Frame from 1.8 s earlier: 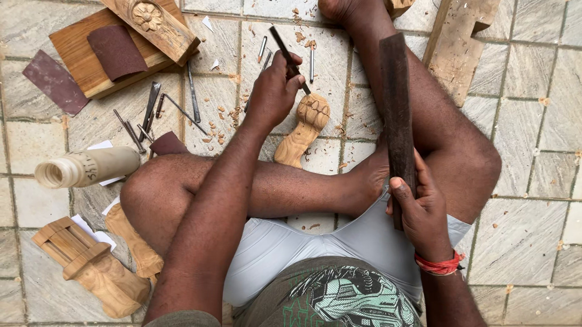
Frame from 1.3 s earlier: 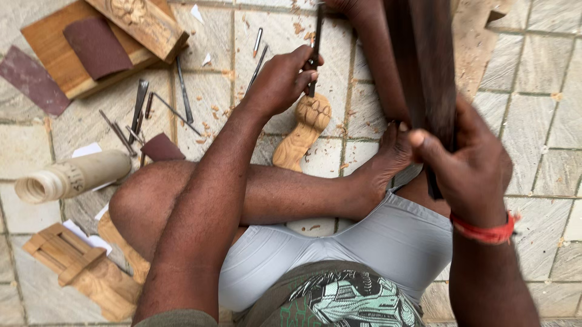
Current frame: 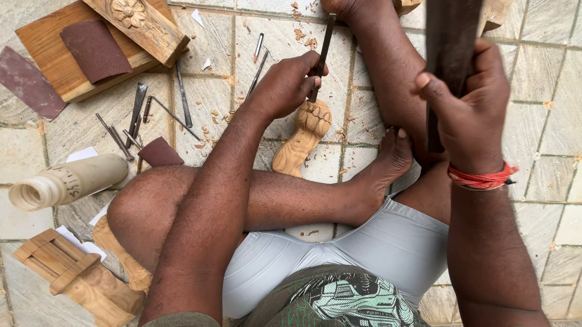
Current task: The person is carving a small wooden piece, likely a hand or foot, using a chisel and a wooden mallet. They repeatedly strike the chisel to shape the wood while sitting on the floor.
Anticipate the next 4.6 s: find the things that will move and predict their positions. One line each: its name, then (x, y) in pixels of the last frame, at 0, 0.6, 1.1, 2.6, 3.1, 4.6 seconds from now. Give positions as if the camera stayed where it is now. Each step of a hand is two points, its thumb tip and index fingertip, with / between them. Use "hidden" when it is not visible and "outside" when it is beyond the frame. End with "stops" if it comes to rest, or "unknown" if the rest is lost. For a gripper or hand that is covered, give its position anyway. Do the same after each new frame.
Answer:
dark wooden mallet: (450, 41) (438, 34) (391, 45) (418, 105) (423, 87) (397, 78)
flat dark steel chisel: (323, 57) (329, 58) (328, 67) (286, 72) (285, 76) (297, 83)
left hand: (320, 81)/(323, 72) (320, 81)/(324, 78) (323, 88)/(324, 84) (297, 71)/(289, 64) (298, 87)/(297, 84) (305, 97)/(305, 88)
right hand: (424, 75)/(449, 51) (404, 64)/(430, 3) (396, 92)/(409, 29) (405, 140)/(414, 108) (402, 139)/(434, 93) (390, 134)/(441, 86)

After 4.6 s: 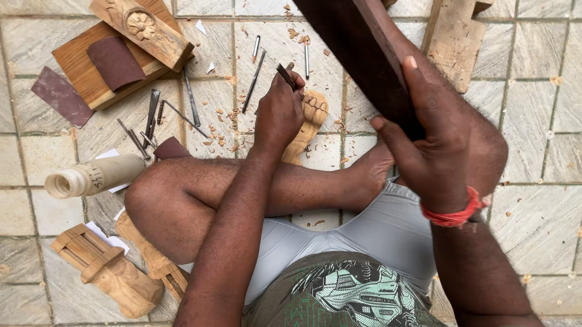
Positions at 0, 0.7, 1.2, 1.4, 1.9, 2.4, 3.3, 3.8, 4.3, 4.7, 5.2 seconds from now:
dark wooden mallet: (368, 64) (392, 117) (401, 118) (403, 112) (362, 105) (414, 113) (396, 70) (399, 18) (371, 27) (392, 19) (374, 35)
flat dark steel chisel: (288, 79) (278, 80) (293, 89) (297, 88) (324, 107) (292, 62) (301, 56) (307, 54) (309, 56) stops
left hand: (297, 92)/(296, 83) (300, 86)/(297, 81) (308, 94)/(304, 91) (309, 96)/(305, 92) (313, 111)/(317, 104) (305, 81)/(298, 57) (308, 76)/(306, 42) (308, 77)/(313, 55) (309, 79)/(314, 62) (312, 81)/(315, 66) (312, 82)/(316, 68)
right hand: (371, 119)/(408, 67) (386, 153)/(408, 110) (391, 151)/(416, 110) (390, 152)/(420, 109) (383, 152)/(394, 109) (398, 155)/(427, 116) (375, 124)/(406, 68) (372, 42)/(390, 18) (381, 64)/(378, 12) (374, 48)/(382, 10) (388, 73)/(385, 19)

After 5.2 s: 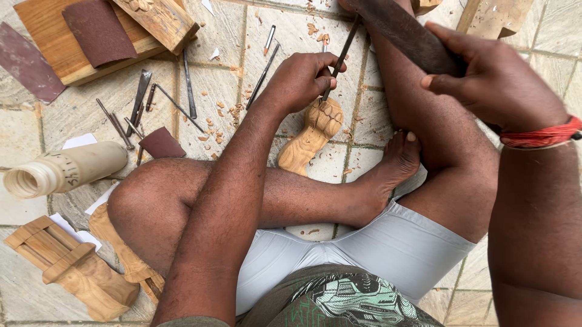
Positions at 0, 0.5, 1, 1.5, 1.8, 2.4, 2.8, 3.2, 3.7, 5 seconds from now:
dark wooden mallet: (418, 44) (419, 52) (431, 70) (452, 76) (459, 69) (443, 67) (437, 64) (460, 57) (433, 67) (422, 46)
flat dark steel chisel: (341, 57) (345, 61) (321, 51) (346, 53) (358, 56) (359, 59) (357, 59) (354, 61) (343, 51) (345, 59)
left hand: (337, 82)/(342, 69) (337, 83)/(343, 71) (323, 76)/(326, 70) (339, 74)/(341, 70) (342, 75)/(347, 71) (337, 79)/(343, 77) (342, 80)/(344, 79) (337, 82)/(343, 82) (334, 74)/(338, 71) (332, 76)/(335, 63)
right hand: (427, 84)/(432, 29) (423, 93)/(432, 33) (428, 120)/(450, 67) (435, 121)/(464, 69) (436, 101)/(472, 49) (431, 109)/(460, 57) (423, 103)/(455, 49) (441, 92)/(480, 34) (427, 118)/(459, 64) (418, 84)/(442, 29)

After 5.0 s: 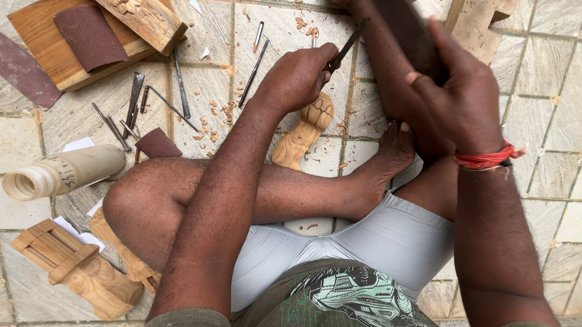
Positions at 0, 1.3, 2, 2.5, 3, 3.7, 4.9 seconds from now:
dark wooden mallet: (414, 41) (413, 52) (415, 116) (434, 103) (409, 126) (424, 153) (466, 57)
flat dark steel chisel: (340, 56) (338, 56) (325, 69) (332, 91) (329, 104) (298, 61) (337, 60)
left hand: (327, 73)/(330, 61) (324, 84)/(326, 74) (327, 85)/(326, 75) (329, 99)/(329, 92) (316, 112)/(325, 100) (308, 78)/(296, 61) (331, 85)/(329, 80)
right hand: (412, 79)/(433, 23) (416, 105)/(442, 42) (397, 147)/(406, 119) (400, 162)/(470, 125) (394, 174)/(450, 144) (402, 186)/(428, 144) (433, 89)/(469, 26)

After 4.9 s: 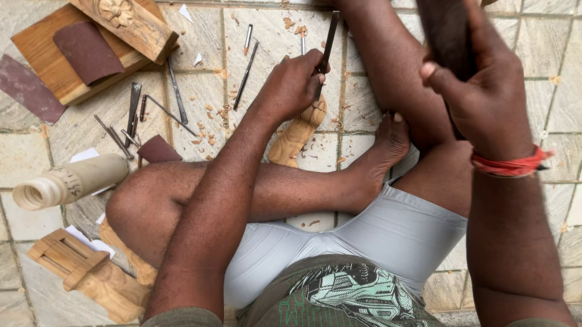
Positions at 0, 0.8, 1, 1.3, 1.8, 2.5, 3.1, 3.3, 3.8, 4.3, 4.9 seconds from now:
dark wooden mallet: (448, 36) (413, 46) (420, 55) (433, 68) (391, 54) (385, 58) (427, 67) (450, 82) (349, 135) (484, 136) (492, 137)
flat dark steel chisel: (326, 53) (335, 65) (334, 59) (325, 57) (336, 64) (333, 69) (323, 73) (324, 93) (310, 77) (296, 60) (298, 95)
left hand: (323, 79)/(320, 73) (328, 86)/(328, 79) (329, 86)/(329, 78) (326, 78)/(324, 70) (330, 80)/(330, 73) (325, 87)/(327, 79) (321, 90)/(319, 84) (317, 96)/(315, 95) (308, 110)/(309, 104) (292, 75)/(292, 68) (306, 122)/(283, 113)
right hand: (418, 72)/(448, 4) (404, 96)/(434, 29) (408, 119)/(448, 56) (414, 117)/(461, 62) (414, 112)/(432, 57) (409, 111)/(427, 52) (410, 130)/(454, 80) (415, 139)/(483, 102) (394, 172)/(384, 141) (453, 179)/(491, 140) (466, 171)/(498, 132)

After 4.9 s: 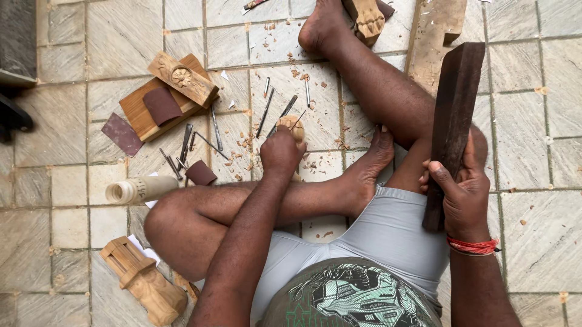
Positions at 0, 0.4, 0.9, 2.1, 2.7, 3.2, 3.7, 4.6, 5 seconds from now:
dark wooden mallet: (453, 132) (450, 136) (411, 128) (372, 134) (369, 142) (351, 65) (366, 26) (336, 45) (319, 59)
flat dark steel chisel: (296, 121) (269, 93) (287, 106) (294, 112) (274, 90) (285, 81) (292, 81) (297, 82) (297, 90)
left hand: (305, 143)/(285, 137) (274, 101)/(281, 113) (292, 120)/(294, 114) (295, 120)/(293, 115) (285, 100)/(277, 89) (290, 97)/(289, 90) (297, 97)/(296, 90) (297, 101)/(298, 96) (298, 108)/(300, 103)
right hand: (433, 163)/(461, 128) (433, 165)/(460, 131) (394, 172)/(429, 125) (363, 185)/(387, 141) (359, 187)/(380, 144) (352, 109)/(366, 54) (344, 38)/(354, 29) (348, 66)/(345, 34) (350, 88)/(348, 46)

